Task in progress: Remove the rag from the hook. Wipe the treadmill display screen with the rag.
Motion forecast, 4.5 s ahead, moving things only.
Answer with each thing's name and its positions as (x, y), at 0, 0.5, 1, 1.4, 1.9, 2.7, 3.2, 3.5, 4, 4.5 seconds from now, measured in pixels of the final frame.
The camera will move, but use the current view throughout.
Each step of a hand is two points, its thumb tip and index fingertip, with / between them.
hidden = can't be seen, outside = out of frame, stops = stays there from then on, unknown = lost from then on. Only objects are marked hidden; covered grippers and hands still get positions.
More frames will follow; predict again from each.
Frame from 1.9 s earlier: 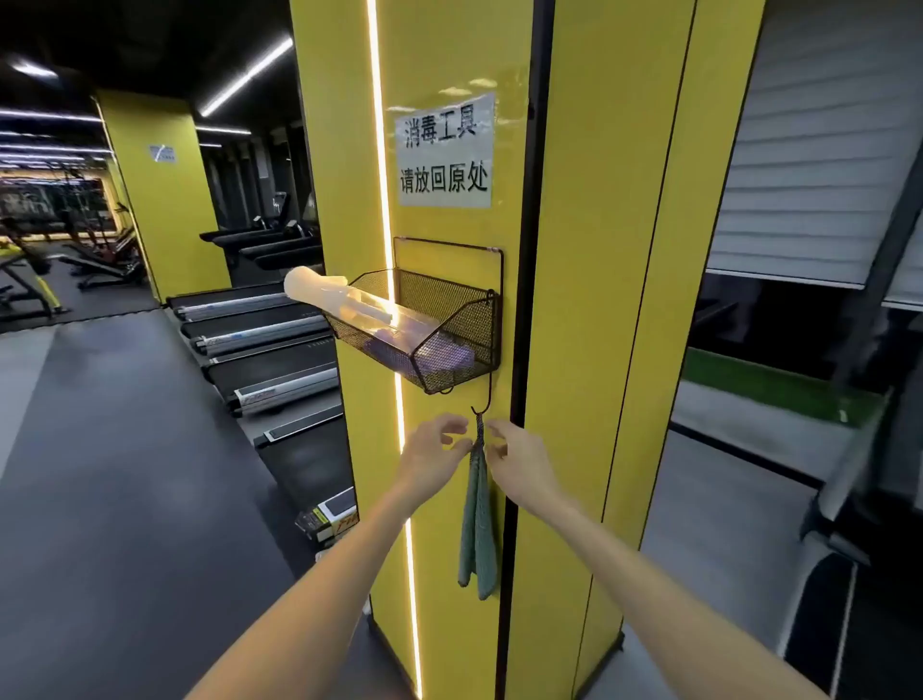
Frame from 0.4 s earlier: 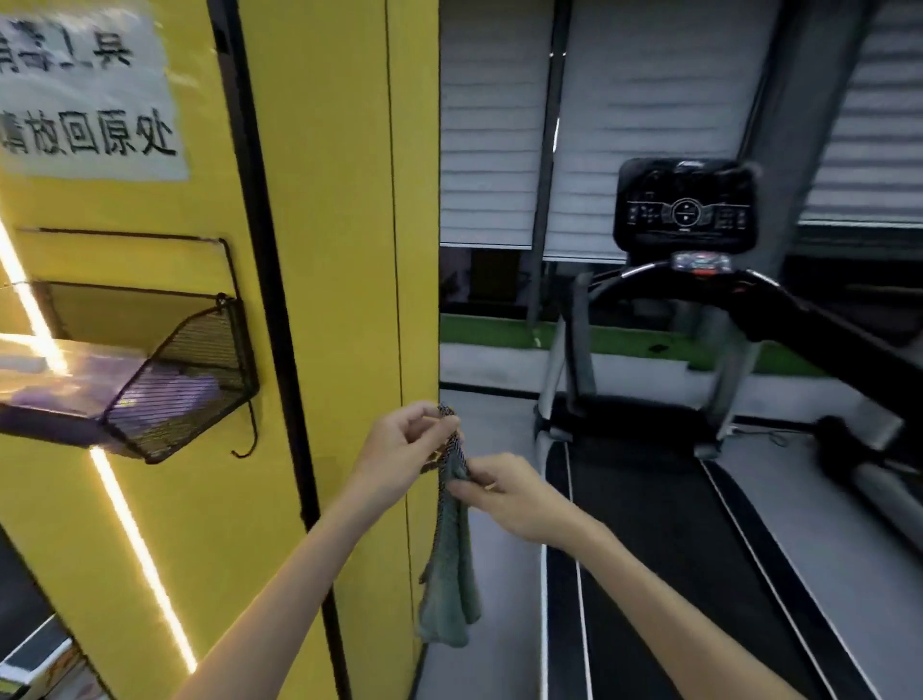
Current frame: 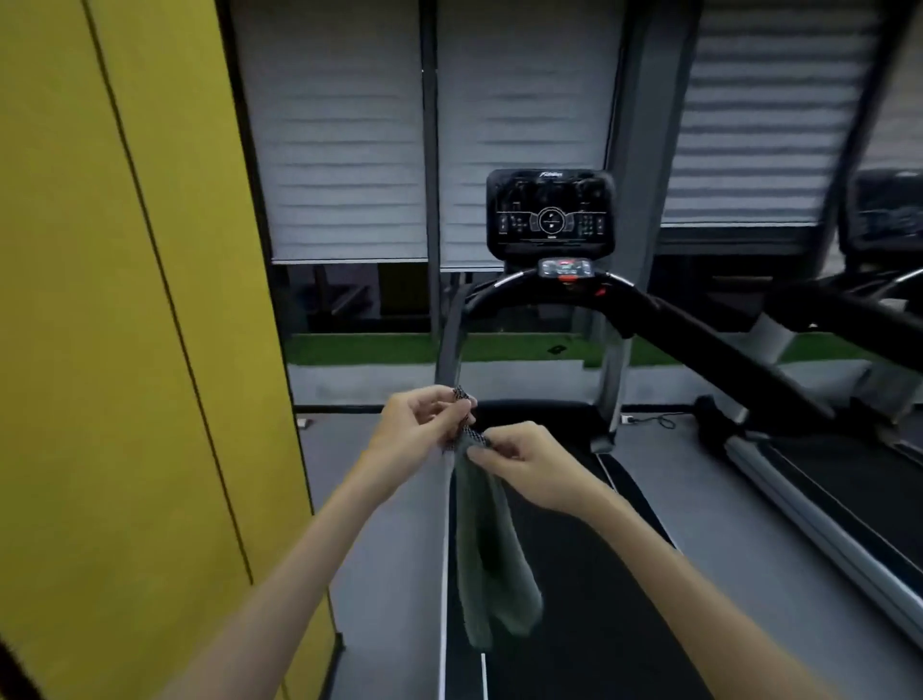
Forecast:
green cleaning rag: (490, 534) (637, 420) (633, 334) (620, 235) (613, 214) (579, 202) (573, 201) (579, 203) (584, 198) (580, 194)
left hand: (466, 405)/(474, 407) (632, 381)/(631, 354) (625, 284)/(621, 299) (613, 234)/(612, 228) (595, 211)/(601, 198) (561, 198)/(555, 183) (562, 190)/(555, 185) (557, 194)/(554, 197) (575, 185)/(573, 193) (580, 188)/(583, 185)
right hand: (471, 447)/(500, 470) (631, 314)/(626, 339) (640, 265)/(637, 288) (635, 165)/(637, 199) (641, 159)/(646, 177) (602, 198)/(605, 188) (597, 194)/(596, 190) (603, 202)/(606, 199) (590, 185)/(592, 190) (592, 183)/(582, 179)

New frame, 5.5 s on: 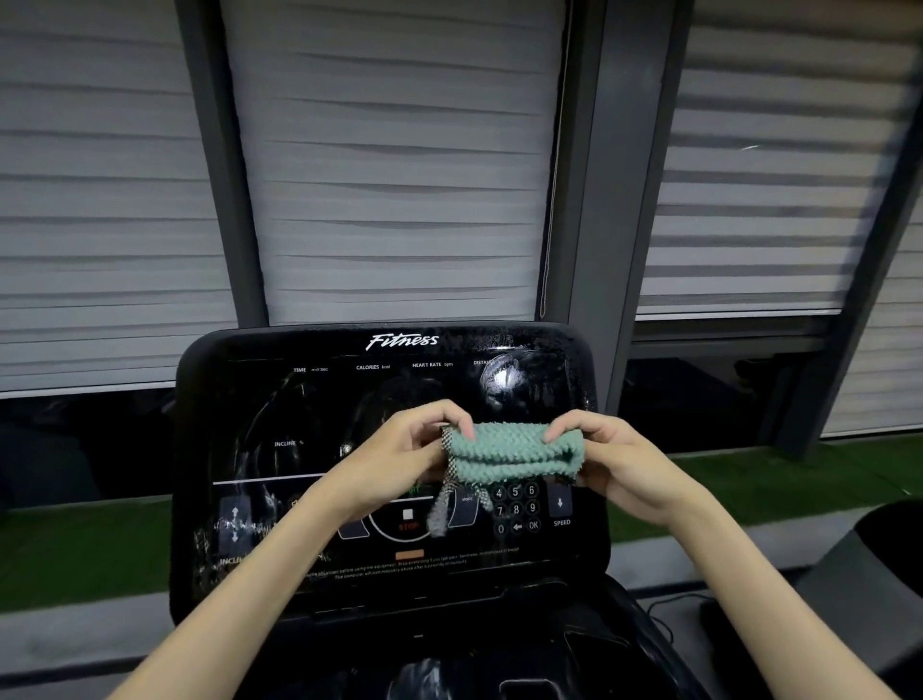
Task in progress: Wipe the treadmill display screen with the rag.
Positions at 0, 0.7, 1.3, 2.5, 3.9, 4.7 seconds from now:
green cleaning rag: (512, 453) (536, 411) (585, 413) (552, 359) (585, 585) (552, 333)
left hand: (455, 444)/(474, 447) (531, 421)/(531, 387) (480, 400)/(484, 393) (458, 383)/(445, 339) (460, 397)/(440, 353) (460, 397)/(440, 353)
right hand: (547, 446)/(546, 447) (535, 428)/(534, 417) (585, 420)/(585, 397) (596, 389)/(556, 344) (629, 620)/(575, 563) (593, 350)/(554, 315)

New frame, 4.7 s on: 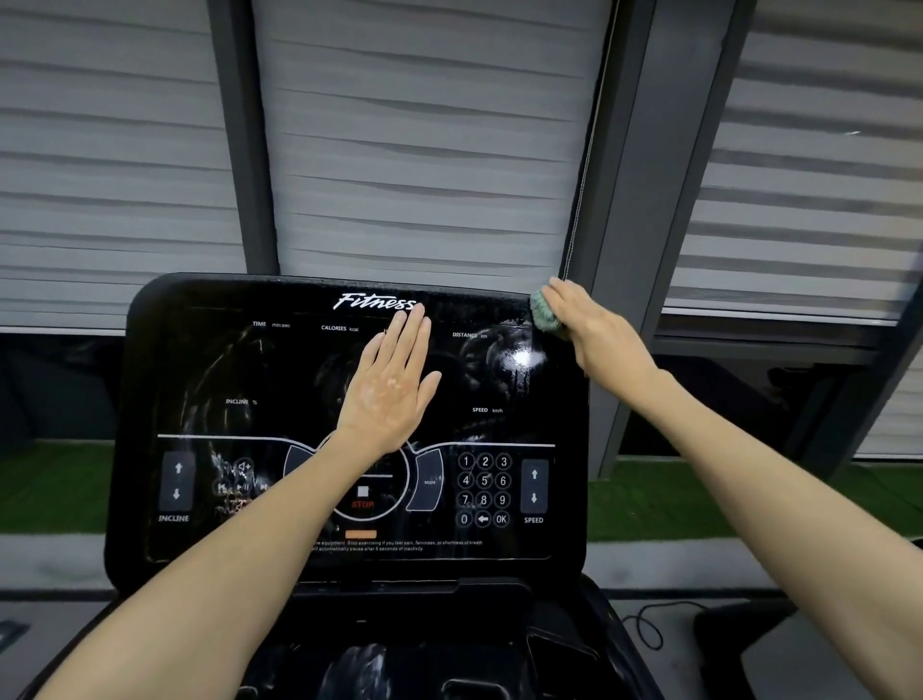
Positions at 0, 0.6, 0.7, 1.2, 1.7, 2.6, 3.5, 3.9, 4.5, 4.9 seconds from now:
green cleaning rag: (548, 310) (532, 562) (531, 560) (528, 328) (496, 446) (482, 319) (456, 408) (454, 335) (438, 539) (444, 328)
left hand: (434, 371)/(417, 320) (434, 371)/(416, 321) (434, 371)/(416, 321) (433, 370)/(416, 320) (434, 370)/(417, 321) (432, 371)/(417, 320) (389, 358)/(378, 306) (274, 345)/(270, 296) (279, 357)/(275, 306) (277, 356)/(275, 306)
right hand: (593, 333)/(551, 290) (580, 583)/(525, 544) (570, 577)/(525, 543) (583, 353)/(536, 308) (550, 470)/(497, 430) (517, 336)/(491, 302) (501, 419)/(457, 387) (494, 374)/(461, 320) (487, 557)/(426, 513) (481, 361)/(447, 308)

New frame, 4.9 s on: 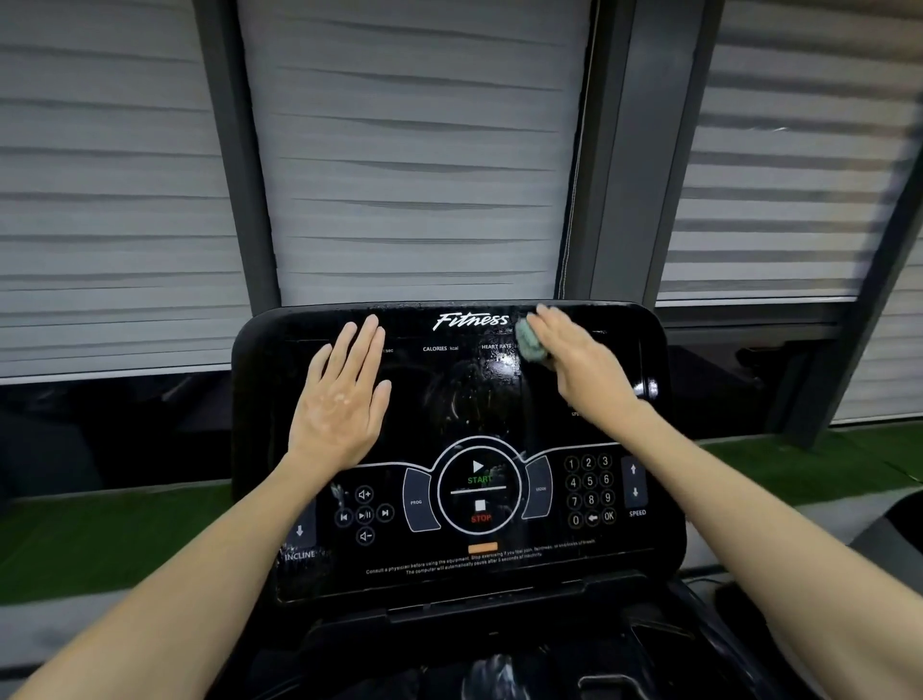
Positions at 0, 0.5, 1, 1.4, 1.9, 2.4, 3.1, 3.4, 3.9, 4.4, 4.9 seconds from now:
green cleaning rag: (534, 339) (518, 494) (511, 482) (501, 339) (500, 567) (467, 332) (453, 519) (435, 334) (429, 573) (403, 408) (381, 461)
left hand: (382, 382)/(372, 332) (383, 383)/(371, 332) (383, 382)/(371, 331) (381, 383)/(371, 333) (382, 382)/(370, 331) (383, 382)/(371, 332) (383, 381)/(371, 331) (383, 382)/(371, 332) (382, 381)/(372, 331) (300, 383)/(292, 333) (300, 383)/(291, 333)
right hand: (573, 368)/(537, 320) (558, 508)/(517, 473) (563, 487)/(506, 461) (542, 367)/(503, 327) (523, 559)/(485, 548) (519, 353)/(470, 313) (484, 506)/(442, 499) (490, 360)/(436, 320) (457, 574)/(418, 557) (466, 416)/(399, 388) (436, 465)/(377, 438)

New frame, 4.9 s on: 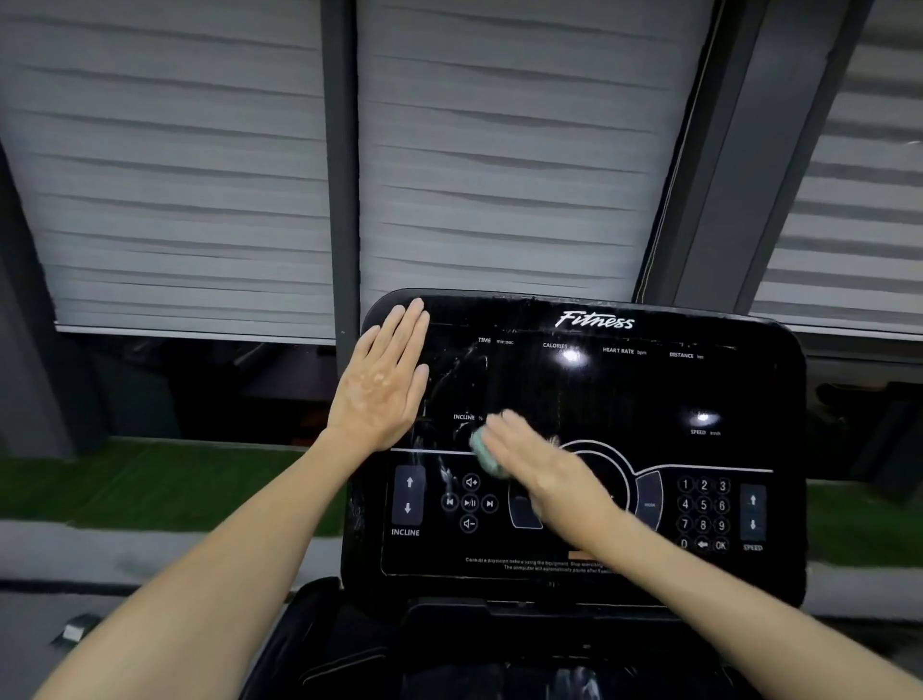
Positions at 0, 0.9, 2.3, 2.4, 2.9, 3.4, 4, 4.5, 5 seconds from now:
green cleaning rag: (490, 452) (482, 320) (450, 580) (451, 580) (545, 416) (561, 427) (553, 449) (550, 470) (493, 461)
left hand: (421, 365)/(417, 315) (421, 365)/(416, 316) (420, 366)/(417, 316) (422, 365)/(418, 316) (501, 357)/(516, 335) (545, 396)/(546, 394) (559, 428)/(547, 411) (540, 440)/(557, 439) (503, 461)/(492, 427)
right hand: (545, 464)/(488, 428) (533, 356)/(483, 307) (490, 601)/(437, 576) (499, 581)/(440, 558) (560, 406)/(532, 401) (604, 403)/(553, 414) (573, 444)/(580, 416) (592, 471)/(566, 475) (566, 431)/(549, 402)

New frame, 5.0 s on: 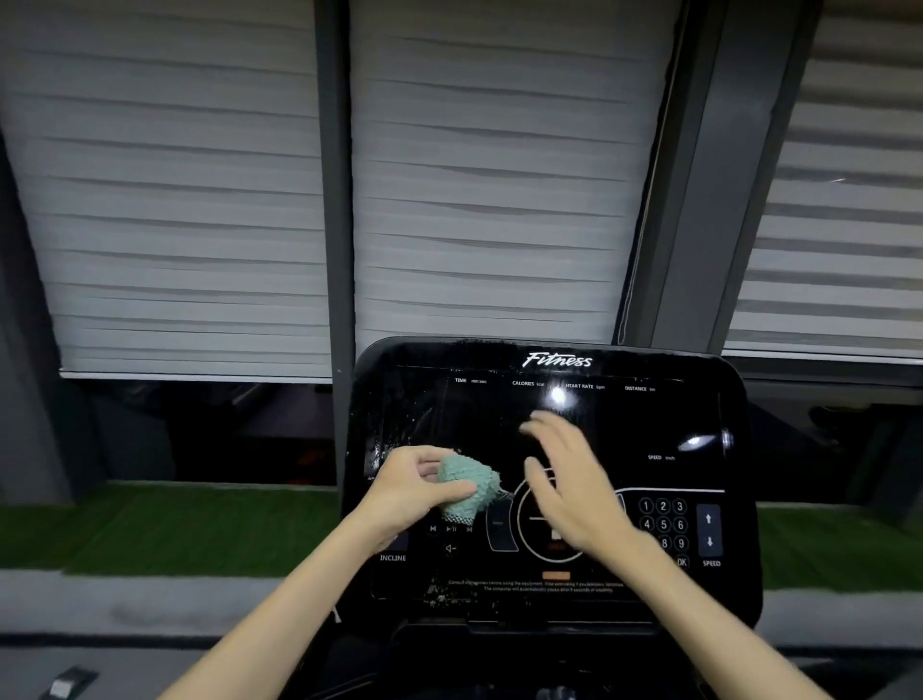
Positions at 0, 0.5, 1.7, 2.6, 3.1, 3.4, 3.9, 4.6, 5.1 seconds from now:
green cleaning rag: (467, 488) (412, 359) (431, 342) (421, 415) (417, 474) (414, 509) (421, 447) (403, 465) (399, 432)
left hand: (476, 487)/(466, 457) (412, 352)/(404, 337) (420, 368)/(432, 332) (401, 440)/(428, 415) (402, 496)/(426, 473) (394, 540)/(423, 510) (397, 476)/(426, 446) (380, 496)/(408, 469) (371, 449)/(402, 432)
right hand: (528, 459)/(516, 433) (545, 346)/(550, 328) (537, 363)/(549, 336) (539, 360)/(550, 343) (538, 360)/(549, 343) (537, 380)/(552, 342) (539, 400)/(556, 359) (542, 413)/(555, 371) (542, 414)/(555, 372)

